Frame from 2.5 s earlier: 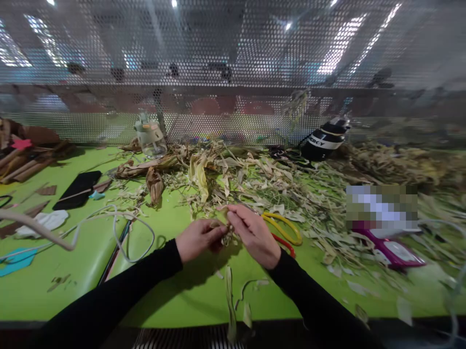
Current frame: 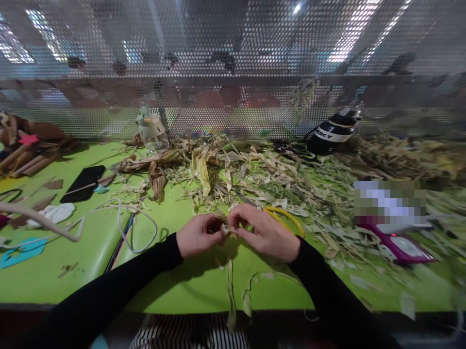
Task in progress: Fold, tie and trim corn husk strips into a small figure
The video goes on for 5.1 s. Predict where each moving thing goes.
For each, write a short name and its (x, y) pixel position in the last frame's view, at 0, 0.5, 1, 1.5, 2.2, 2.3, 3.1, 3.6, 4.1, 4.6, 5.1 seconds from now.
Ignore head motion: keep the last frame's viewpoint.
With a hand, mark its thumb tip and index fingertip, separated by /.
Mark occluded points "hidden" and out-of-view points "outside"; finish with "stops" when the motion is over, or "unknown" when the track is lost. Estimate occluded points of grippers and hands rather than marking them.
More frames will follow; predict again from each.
small corn husk figure: (226, 228) (223, 221) (221, 217) (224, 217) (220, 201) (222, 202) (221, 210) (218, 214) (215, 220) (233, 234) (225, 215)
left hand: (228, 235)/(227, 234) (232, 226)/(227, 226) (231, 224)/(228, 222) (232, 224)/(231, 222) (221, 206)/(216, 197) (222, 208)/(217, 199) (225, 220)/(222, 207) (224, 218)/(219, 214) (229, 232)/(227, 232) (241, 236)/(238, 250) (231, 216)/(234, 229)
right hand: (234, 225)/(233, 229) (229, 222)/(228, 225) (229, 219)/(225, 223) (227, 217)/(226, 217) (222, 215)/(222, 221) (219, 214)/(218, 222) (218, 223)/(224, 233) (227, 210)/(224, 216) (221, 215)/(219, 202) (224, 213)/(226, 220) (228, 206)/(232, 219)

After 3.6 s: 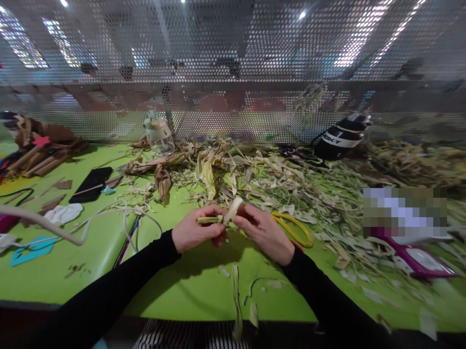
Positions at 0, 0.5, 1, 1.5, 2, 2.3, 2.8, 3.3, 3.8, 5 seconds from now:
small corn husk figure: (224, 218) (221, 225) (239, 239) (231, 220) (224, 205) (225, 211) (229, 211) (234, 230) (223, 221) (233, 242)
left hand: (230, 223)/(224, 219) (235, 237)/(233, 237) (248, 242)/(244, 256) (238, 221)/(240, 234) (224, 210)/(227, 202) (224, 218)/(226, 216) (228, 217)/(231, 215) (241, 231)/(235, 239) (233, 224)/(228, 223) (242, 245)/(243, 252)
right hand: (233, 215)/(230, 221) (227, 219)/(225, 206) (230, 218)/(233, 225) (235, 211)/(238, 224) (239, 206)/(240, 219) (226, 224)/(240, 239) (233, 214)/(241, 231) (234, 210)/(240, 217) (226, 224)/(239, 238) (222, 222)/(228, 233)

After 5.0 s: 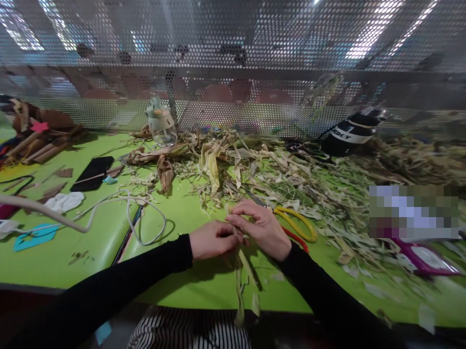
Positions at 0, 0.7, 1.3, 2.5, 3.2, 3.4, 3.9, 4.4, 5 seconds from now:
small corn husk figure: (237, 236) (230, 203) (228, 206) (228, 208) (242, 234) (244, 227) (242, 235) (246, 249) (233, 218)
left hand: (246, 239)/(246, 246) (235, 207)/(235, 202) (236, 212)/(231, 208) (228, 207)/(237, 207) (234, 245)/(236, 236) (243, 234)/(247, 225) (246, 242)/(236, 234) (238, 251)/(246, 245) (239, 221)/(236, 219)
right hand: (227, 215)/(233, 226) (229, 215)/(240, 230) (235, 211)/(236, 221) (245, 196)/(239, 205) (243, 224)/(244, 225) (240, 216)/(241, 223) (246, 228)/(239, 223) (245, 225)/(241, 231) (242, 202)/(234, 218)

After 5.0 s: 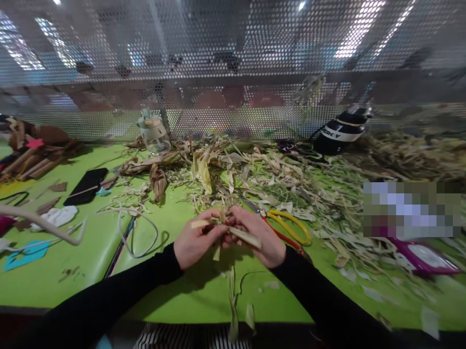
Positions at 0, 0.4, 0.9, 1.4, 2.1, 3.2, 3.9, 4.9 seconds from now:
small corn husk figure: (223, 224) (212, 210) (211, 214) (219, 215) (217, 224) (213, 224) (226, 229) (223, 240)
left hand: (227, 227)/(226, 225) (211, 208)/(214, 203) (218, 210)/(217, 209) (226, 222)/(217, 213) (228, 239)/(227, 234) (222, 235)/(216, 234) (229, 237)/(227, 245) (224, 256)/(231, 244)
right hand: (230, 208)/(224, 224) (236, 211)/(230, 197) (222, 227)/(212, 224) (225, 218)/(225, 220) (220, 227)/(218, 219) (219, 229)/(218, 229) (224, 226)/(219, 227) (230, 237)/(229, 242)

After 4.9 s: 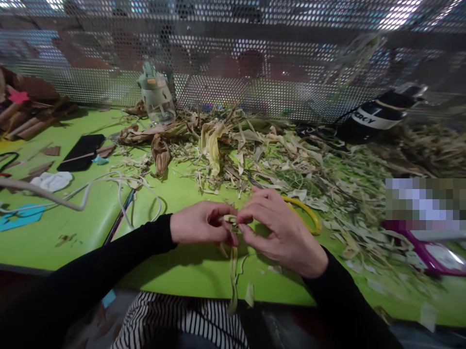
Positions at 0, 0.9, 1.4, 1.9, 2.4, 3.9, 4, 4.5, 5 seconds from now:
small corn husk figure: (232, 224) (229, 224) (228, 220) (239, 205) (239, 207) (241, 228) (239, 213) (229, 202) (234, 193)
left hand: (232, 240)/(240, 228) (238, 232)/(239, 228) (239, 231)/(241, 226) (242, 214)/(242, 211) (238, 203)/(240, 205) (250, 224)/(240, 236) (246, 214)/(238, 224) (233, 202)/(227, 206) (235, 203)/(237, 188)
right hand: (241, 221)/(240, 226) (241, 222)/(239, 223) (238, 220)/(234, 221) (254, 201)/(247, 190) (242, 196)/(244, 203) (241, 197)/(241, 209) (242, 196)/(242, 210) (243, 198)/(249, 216) (234, 201)/(231, 218)

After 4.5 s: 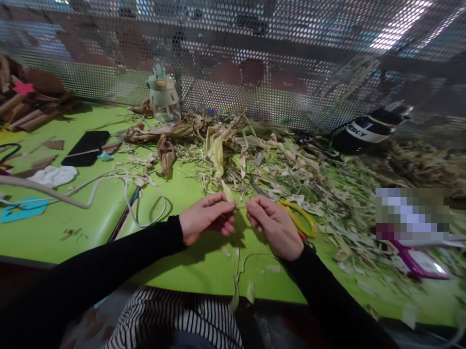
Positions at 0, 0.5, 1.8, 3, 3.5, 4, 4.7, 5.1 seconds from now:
small corn husk figure: (234, 204) (240, 196) (237, 195) (237, 205) (234, 208) (245, 218) (240, 210) (238, 203)
left hand: (238, 204)/(232, 207) (241, 205)/(242, 191) (237, 200)/(234, 191) (243, 212)/(235, 212) (243, 218)/(237, 219) (247, 230)/(235, 235) (248, 214)/(238, 214) (237, 202)/(239, 201)
right hand: (248, 201)/(252, 217) (239, 203)/(235, 219) (240, 203)/(244, 197) (242, 205)/(240, 204) (238, 206)/(236, 202) (242, 204)/(243, 210) (244, 199)/(244, 204) (240, 203)/(244, 217)

